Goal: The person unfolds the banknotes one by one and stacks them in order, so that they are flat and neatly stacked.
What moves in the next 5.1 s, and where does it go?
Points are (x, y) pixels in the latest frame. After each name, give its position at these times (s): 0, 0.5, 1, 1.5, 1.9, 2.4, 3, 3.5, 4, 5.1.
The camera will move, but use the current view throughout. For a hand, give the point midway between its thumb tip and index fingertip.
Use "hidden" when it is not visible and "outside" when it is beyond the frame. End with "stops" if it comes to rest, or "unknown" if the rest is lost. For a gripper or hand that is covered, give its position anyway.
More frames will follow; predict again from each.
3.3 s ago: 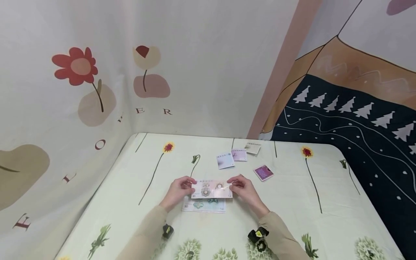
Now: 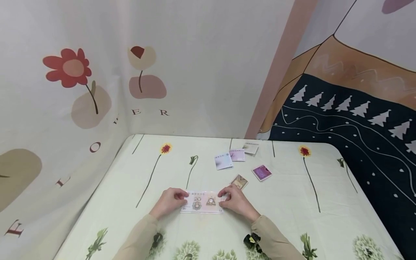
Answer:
blue 10 banknote: (224, 162) (224, 162) (224, 162) (224, 162) (223, 161) (223, 162) (223, 162) (224, 165) (224, 166) (224, 172)
left hand: (181, 201) (183, 197) (193, 186) (199, 179) (206, 174) (211, 167) (212, 165) (213, 166) (213, 165) (214, 173)
right hand: (214, 202) (215, 199) (221, 185) (223, 168) (225, 163) (226, 164) (226, 165) (225, 165) (224, 167) (225, 171)

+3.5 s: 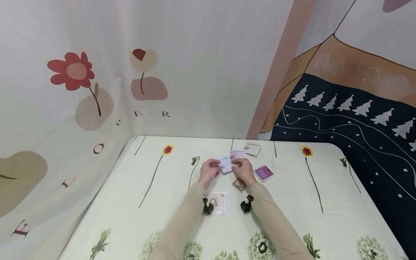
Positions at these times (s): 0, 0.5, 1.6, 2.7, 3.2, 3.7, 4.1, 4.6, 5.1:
blue 10 banknote: (226, 165) (226, 167) (225, 173) (224, 178) (223, 179) (220, 183) (217, 185) (214, 187) (212, 189)
left hand: (215, 167) (215, 166) (215, 173) (218, 174) (215, 172) (206, 175) (198, 179) (192, 182) (190, 185)
right hand: (227, 166) (226, 168) (226, 171) (221, 177) (224, 174) (228, 178) (227, 181) (226, 185) (225, 188)

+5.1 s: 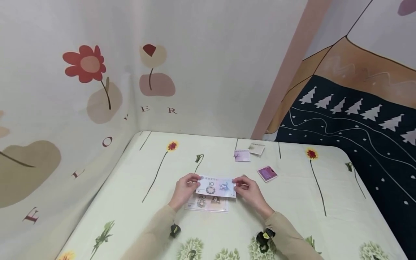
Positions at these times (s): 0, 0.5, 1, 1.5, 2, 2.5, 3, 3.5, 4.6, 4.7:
blue 10 banknote: (216, 187) (210, 193) (209, 198) (210, 200) (210, 202) (209, 203) (222, 204) stops
left hand: (194, 182) (189, 188) (185, 194) (186, 196) (187, 196) (187, 196) (188, 188) (193, 182) (213, 170) (214, 168)
right hand: (229, 187) (224, 191) (220, 196) (219, 198) (219, 198) (219, 199) (224, 196) (234, 182) (245, 156) (245, 155)

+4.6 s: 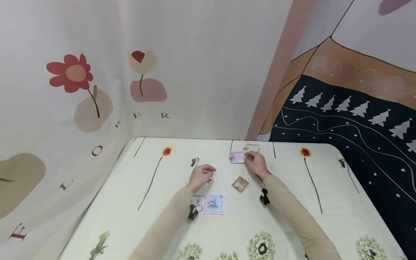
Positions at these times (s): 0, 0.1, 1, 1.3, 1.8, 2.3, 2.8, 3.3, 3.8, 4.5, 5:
purple 5 banknote: (238, 157) (237, 157) (238, 158) (238, 158) (240, 158) (238, 161) (234, 158) (230, 165) (231, 172) (228, 175) (226, 178)
left hand: (208, 173) (210, 171) (227, 159) (230, 156) (232, 164) (229, 164) (223, 162) (219, 169) (222, 174) (220, 171) (212, 173)
right hand: (240, 157) (240, 157) (239, 160) (239, 159) (239, 161) (239, 163) (236, 160) (232, 167) (229, 174) (225, 177) (230, 179)

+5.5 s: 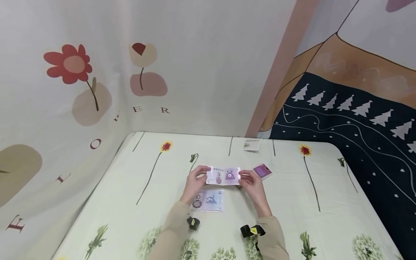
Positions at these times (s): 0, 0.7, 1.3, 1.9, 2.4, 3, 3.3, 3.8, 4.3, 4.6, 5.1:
purple 5 banknote: (223, 176) (211, 183) (202, 186) (200, 198) (201, 200) (202, 202) (201, 201) (202, 198) (213, 198) stops
left hand: (202, 174) (193, 180) (184, 184) (182, 195) (182, 196) (182, 197) (182, 197) (183, 194) (192, 182) (198, 176) (208, 171)
right hand: (234, 178) (226, 183) (217, 187) (213, 195) (212, 198) (211, 200) (211, 200) (214, 199) (233, 182) (246, 170) (251, 155)

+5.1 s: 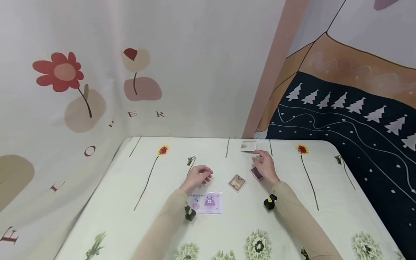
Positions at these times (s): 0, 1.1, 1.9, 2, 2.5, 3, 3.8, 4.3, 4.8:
pale beige banknote: (248, 145) (246, 149) (242, 154) (241, 154) (240, 158) (236, 163) (240, 168) (239, 173) (240, 170)
left hand: (205, 174) (218, 167) (231, 154) (231, 155) (231, 158) (227, 160) (230, 166) (231, 173) (233, 170)
right hand: (248, 156) (246, 154) (245, 157) (245, 157) (242, 159) (237, 162) (243, 166) (238, 169) (232, 174)

